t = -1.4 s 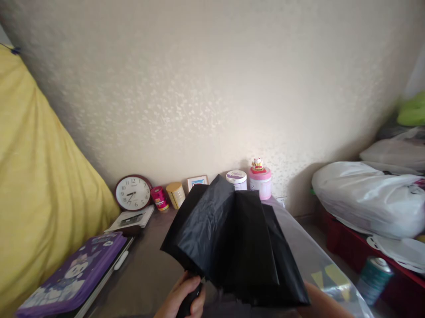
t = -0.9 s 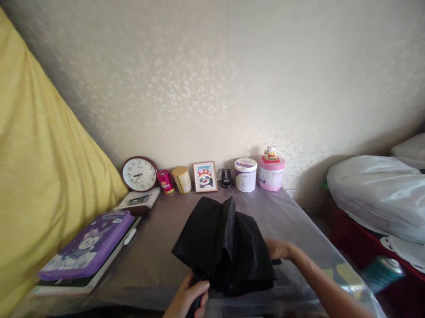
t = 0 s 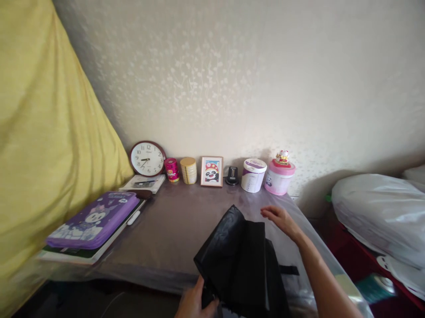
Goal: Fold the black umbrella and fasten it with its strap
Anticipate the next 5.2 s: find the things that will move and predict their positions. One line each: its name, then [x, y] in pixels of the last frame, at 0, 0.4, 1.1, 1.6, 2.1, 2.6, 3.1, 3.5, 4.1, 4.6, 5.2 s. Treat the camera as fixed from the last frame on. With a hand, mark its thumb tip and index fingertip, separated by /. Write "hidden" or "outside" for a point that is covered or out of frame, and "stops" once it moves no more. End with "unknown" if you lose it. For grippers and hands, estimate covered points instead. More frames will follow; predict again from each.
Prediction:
black folding umbrella: [242, 265] [242, 264] [241, 264] [242, 263] [241, 259] [238, 255] [239, 256] [239, 253] stops
right hand: [263, 214]/[260, 214] [241, 210]/[238, 206] [240, 210]/[239, 213] [238, 213]/[236, 211] [239, 214]/[235, 212] [238, 220]/[234, 222] [236, 225]/[232, 226] [236, 218]/[232, 215] [237, 216]/[233, 220] [233, 219]/[229, 220] [234, 209]/[233, 209]

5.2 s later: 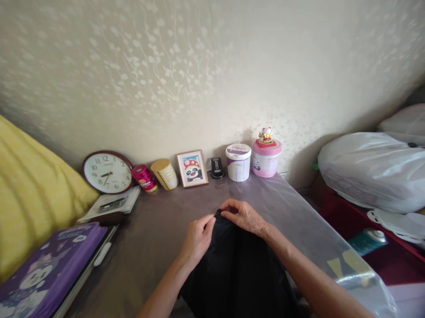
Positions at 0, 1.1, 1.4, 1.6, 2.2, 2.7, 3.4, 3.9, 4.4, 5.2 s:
black folding umbrella: [235, 269] [233, 270] [233, 271] [235, 273] [238, 279] [236, 282] [237, 284] [239, 283] [243, 279] [246, 283]
left hand: [215, 217]/[220, 223] [208, 230]/[211, 233] [189, 274]/[191, 259] [189, 292]/[193, 286] [200, 300]/[190, 276] outside/[204, 281] outside/[210, 286] outside/[210, 290] outside/[207, 293] outside/[204, 292]
right hand: [222, 213]/[221, 212] [216, 209]/[216, 210] [217, 222]/[215, 218] [217, 222]/[215, 220] [215, 215]/[219, 220] [217, 216]/[224, 217] [207, 254]/[210, 252] [218, 220]/[218, 218] [238, 208]/[237, 210] [256, 231]/[252, 229]

